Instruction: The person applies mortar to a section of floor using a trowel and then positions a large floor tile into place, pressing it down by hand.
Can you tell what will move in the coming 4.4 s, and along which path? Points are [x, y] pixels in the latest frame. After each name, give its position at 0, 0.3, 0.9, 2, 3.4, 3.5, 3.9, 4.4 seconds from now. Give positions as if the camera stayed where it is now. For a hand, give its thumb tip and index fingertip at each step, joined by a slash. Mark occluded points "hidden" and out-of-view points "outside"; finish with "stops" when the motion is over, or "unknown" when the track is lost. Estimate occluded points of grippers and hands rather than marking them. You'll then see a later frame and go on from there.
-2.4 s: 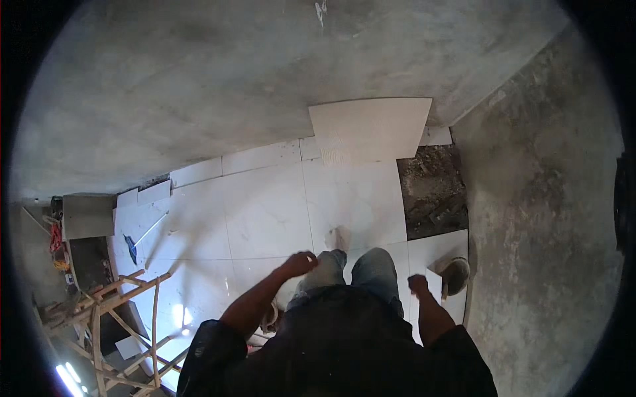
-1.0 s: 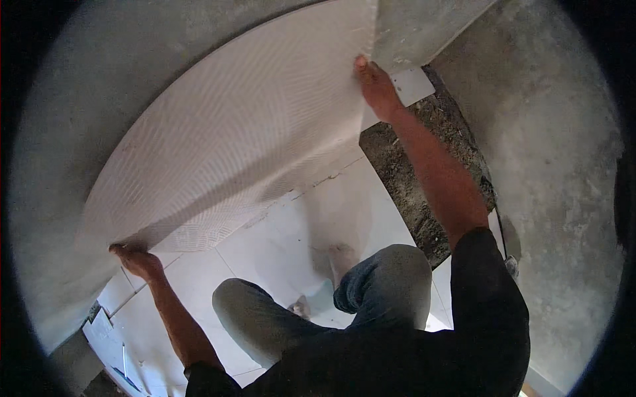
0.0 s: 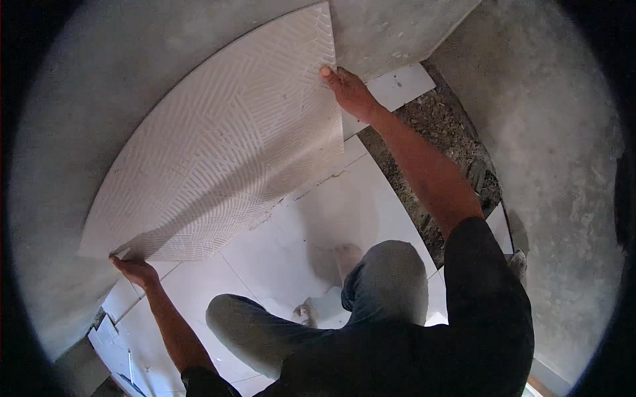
large floor tile with ribbed back: [229, 154] [236, 139] [185, 160] [176, 167] [301, 123] stops
left hand: [110, 261]/[114, 248] [104, 258]/[109, 249] [96, 260]/[95, 263] [98, 268]/[102, 267] [313, 224]/[313, 205] [329, 214]/[330, 198] [340, 203]/[342, 192] [340, 200]/[336, 184]
right hand: [326, 70]/[329, 76] [339, 103]/[339, 108] [360, 152]/[357, 138] [348, 161]/[345, 146] [403, 170]/[409, 160] [416, 172]/[422, 162] [468, 204]/[477, 209] [502, 276]/[495, 269]

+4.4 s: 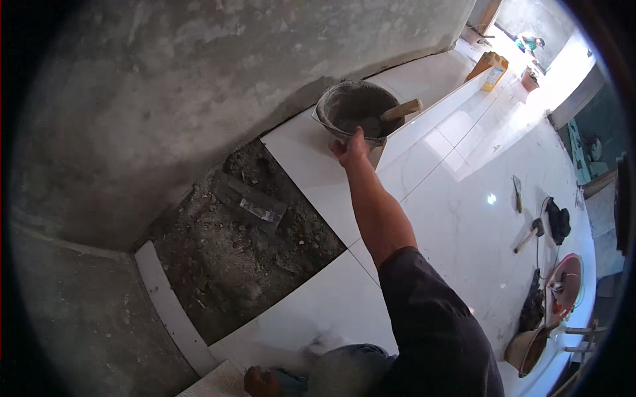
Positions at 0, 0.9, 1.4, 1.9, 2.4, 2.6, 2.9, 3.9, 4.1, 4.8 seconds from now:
mortar bucket with wire handle: [358, 113] [315, 207] [382, 220] stops
pointed trowel with wooden handle: [385, 117] [385, 117] [385, 117] [385, 117] [385, 117] [385, 117] [385, 117] [385, 117] [385, 117] [412, 207]
rectangular flat trowel: [249, 202] [249, 202] [249, 202] [245, 200] [228, 230] [240, 260] [292, 299] [440, 281] [432, 283] [405, 316]
right hand: [359, 127]/[353, 134] [352, 232]/[343, 233] [382, 263]/[370, 261] [246, 216]/[250, 195] [243, 225]/[251, 230] [256, 246]/[256, 262] [311, 305]/[319, 285] [436, 285]/[442, 282] [437, 286]/[445, 284] [431, 213]/[425, 199]

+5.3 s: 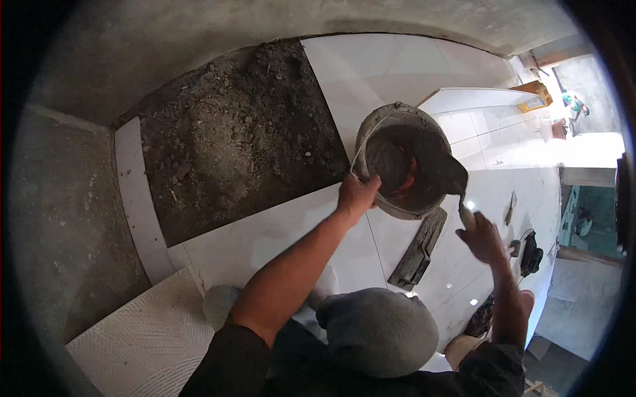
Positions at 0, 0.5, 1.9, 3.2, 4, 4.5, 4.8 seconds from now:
mortar bucket with wire handle: [401, 161] [432, 191] [431, 197] stops
pointed trowel with wooden handle: [461, 197] [342, 111] [306, 78] [286, 90] [274, 110] stops
left hand: [379, 178]/[366, 174] [394, 231]/[386, 214] [230, 300]/[231, 292] [232, 295]/[232, 288] [235, 298]/[234, 293] [233, 292]/[230, 288] [236, 299]/[232, 291]
right hand: [462, 229]/[472, 222] [333, 142]/[343, 146] [290, 98]/[306, 91] [279, 127]/[288, 119] [282, 59]/[305, 45] [289, 106]/[297, 102] [278, 139]/[290, 128]

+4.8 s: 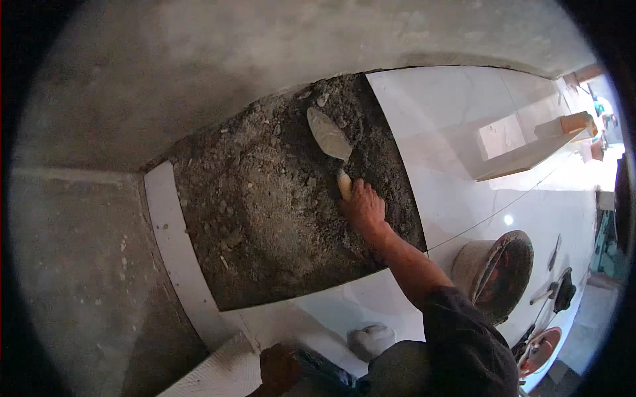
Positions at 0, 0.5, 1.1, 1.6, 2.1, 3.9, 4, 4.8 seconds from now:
pointed trowel with wooden handle: [342, 166] [375, 126] [372, 120] [389, 162] [378, 138] [378, 162] [392, 163] [388, 160]
right hand: [344, 201]/[358, 187] [371, 157]/[386, 143] [364, 152]/[383, 132] [372, 190]/[388, 182] [364, 162]/[375, 153] [363, 197]/[374, 187] [368, 198]/[379, 188] [380, 175]/[383, 188]

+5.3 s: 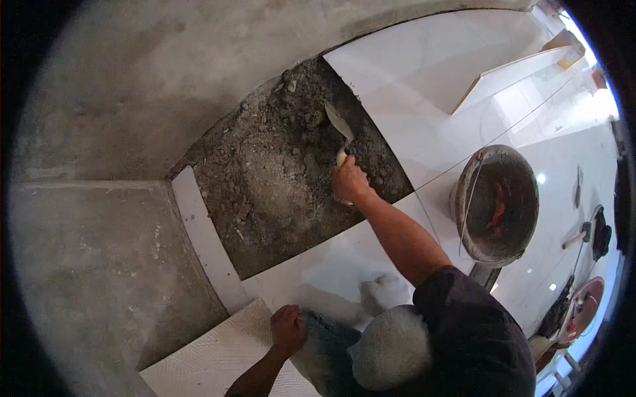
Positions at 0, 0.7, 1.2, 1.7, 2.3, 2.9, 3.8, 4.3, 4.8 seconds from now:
pointed trowel with wooden handle: [345, 142] [383, 163] [364, 148] [396, 180] [380, 156] [403, 190] [383, 195] [403, 193] [396, 172]
right hand: [338, 169]/[350, 171] [370, 186]/[384, 186] [352, 178]/[365, 171] [382, 204]/[397, 205] [372, 169]/[377, 190] [390, 213]/[403, 215] [371, 212]/[376, 228] [392, 220]/[396, 215] [386, 187]/[389, 208]

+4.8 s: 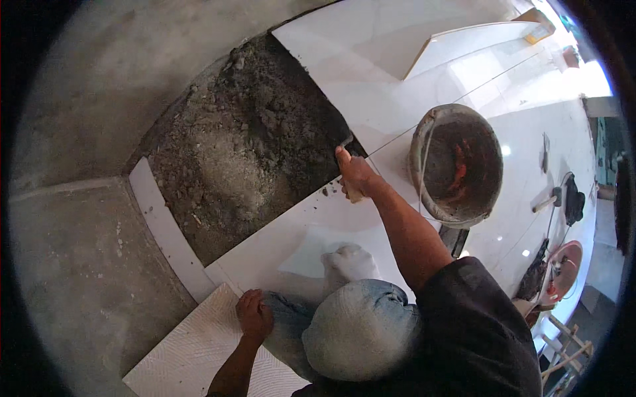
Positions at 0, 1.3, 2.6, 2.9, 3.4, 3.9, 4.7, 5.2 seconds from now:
pointed trowel with wooden handle: [344, 139] [361, 161] [344, 168] [344, 168] [344, 168] [344, 168] [346, 165] [291, 97]
right hand: [335, 154]/[341, 177] [355, 179]/[361, 192] [365, 171]/[372, 149] [368, 174]/[370, 152] [366, 180]/[370, 157] [390, 146]/[393, 128] [339, 188]/[354, 172] [286, 116]/[296, 109]

